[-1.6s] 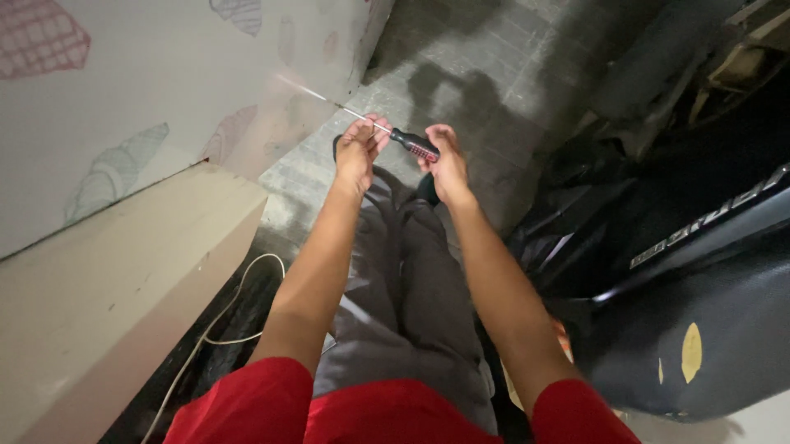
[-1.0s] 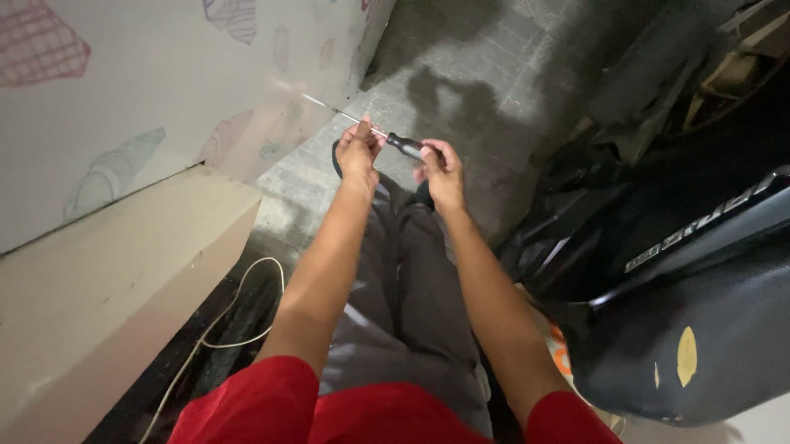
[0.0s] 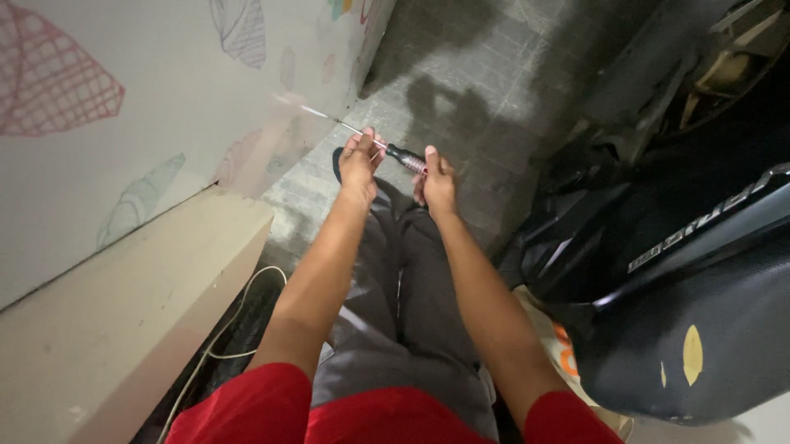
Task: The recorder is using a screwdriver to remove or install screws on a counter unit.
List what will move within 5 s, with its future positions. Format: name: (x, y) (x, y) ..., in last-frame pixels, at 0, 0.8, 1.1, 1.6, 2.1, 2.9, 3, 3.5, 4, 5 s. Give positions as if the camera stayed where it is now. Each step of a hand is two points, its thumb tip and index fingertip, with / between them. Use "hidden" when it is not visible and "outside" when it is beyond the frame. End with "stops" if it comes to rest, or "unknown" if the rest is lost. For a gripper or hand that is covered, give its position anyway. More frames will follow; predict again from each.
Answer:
right hand: (433, 147)/(423, 169) (431, 156)/(430, 161) (424, 160)/(434, 146) (435, 156)/(436, 154) (446, 146)/(435, 158) (441, 151)/(437, 146) (427, 164)/(434, 147) (437, 154)/(430, 170) (431, 153)/(433, 146) (425, 160)/(428, 161)

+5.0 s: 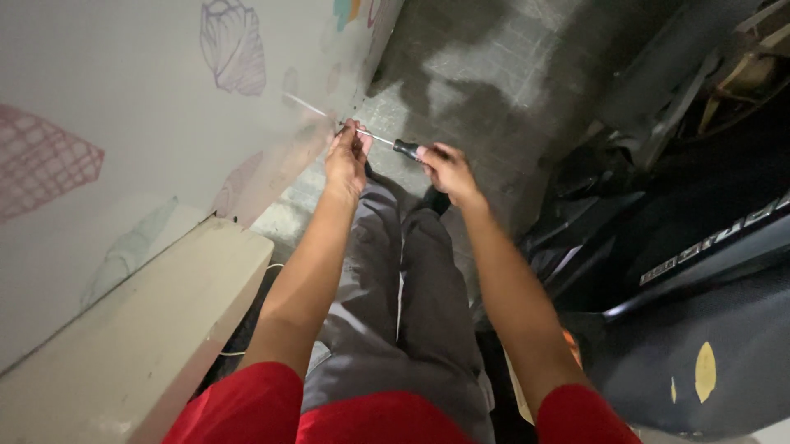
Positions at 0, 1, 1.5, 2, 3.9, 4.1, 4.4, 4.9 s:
black and red screwdriver: (396, 146) (431, 156) (492, 222) (470, 151) outside outside (484, 206) outside
left hand: (349, 122)/(353, 123) outside unknown
right hand: (419, 152)/(423, 153) (436, 168)/(434, 168) (498, 233)/(490, 243) (476, 164)/(473, 174) outside outside (552, 279)/(528, 182) outside

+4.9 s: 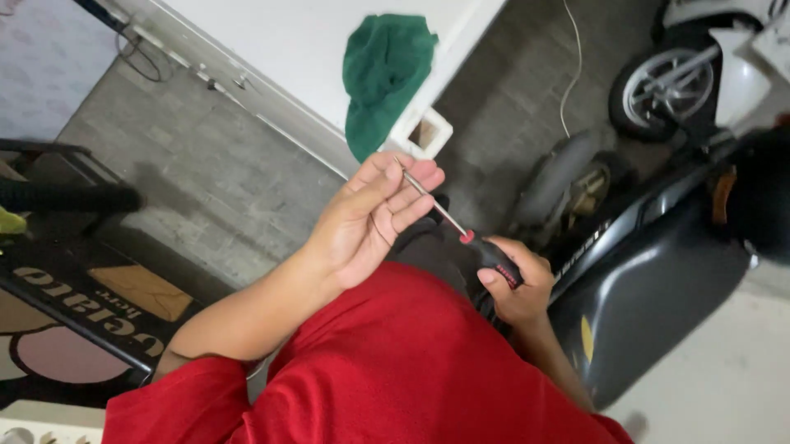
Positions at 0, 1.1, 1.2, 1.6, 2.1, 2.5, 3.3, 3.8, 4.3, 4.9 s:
black and red screwdriver: (467, 236) (428, 222) (432, 207) (428, 186) (426, 184) (431, 178) stops
small metal screw: (399, 165) (398, 185) (399, 173) (394, 155) (391, 155) (404, 153) stops
left hand: (389, 171)/(406, 164) (394, 187)/(397, 184) (396, 174)/(400, 172) (391, 155)/(395, 154) (389, 154)/(394, 155) (406, 158)/(412, 156) (412, 165)/(413, 165) stops
right hand: (482, 272)/(488, 245) (438, 243)/(443, 227) (442, 227)/(448, 211) (443, 206)/(448, 189) (442, 204)/(445, 187) (450, 189)/(454, 187) (459, 185)/(455, 185) (467, 185)/(455, 188) (455, 193)/(456, 186) (472, 185)/(455, 196)

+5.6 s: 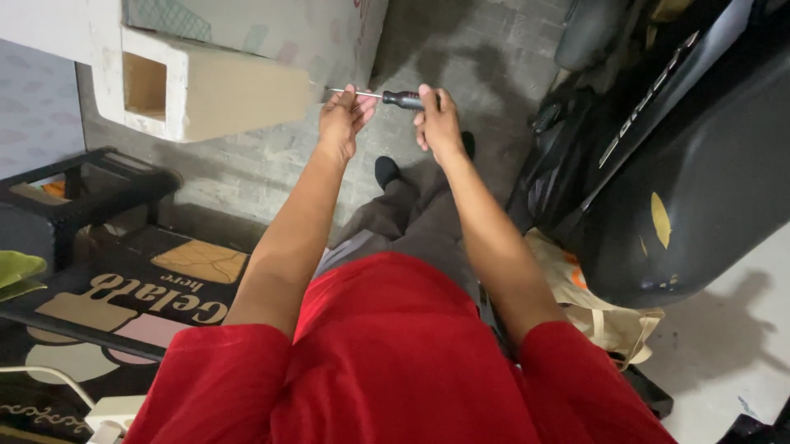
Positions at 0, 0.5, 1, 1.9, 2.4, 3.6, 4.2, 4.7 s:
black and red screwdriver: (384, 96) (380, 102) (386, 102) (388, 109) (387, 104) (378, 108) (374, 107) (394, 123)
left hand: (347, 86)/(354, 90) (369, 100)/(375, 93) (370, 95)/(375, 91) (369, 96)/(372, 103) (362, 94)/(364, 100) (351, 91)/(353, 100) (346, 91)/(346, 101) (339, 120)/(341, 119)
right hand: (427, 87)/(422, 97) (425, 90)/(420, 106) (418, 114)/(418, 98) (421, 113)/(418, 117) (430, 96)/(419, 129) (408, 131)/(414, 116) (406, 109)/(407, 123) (421, 134)/(417, 144)

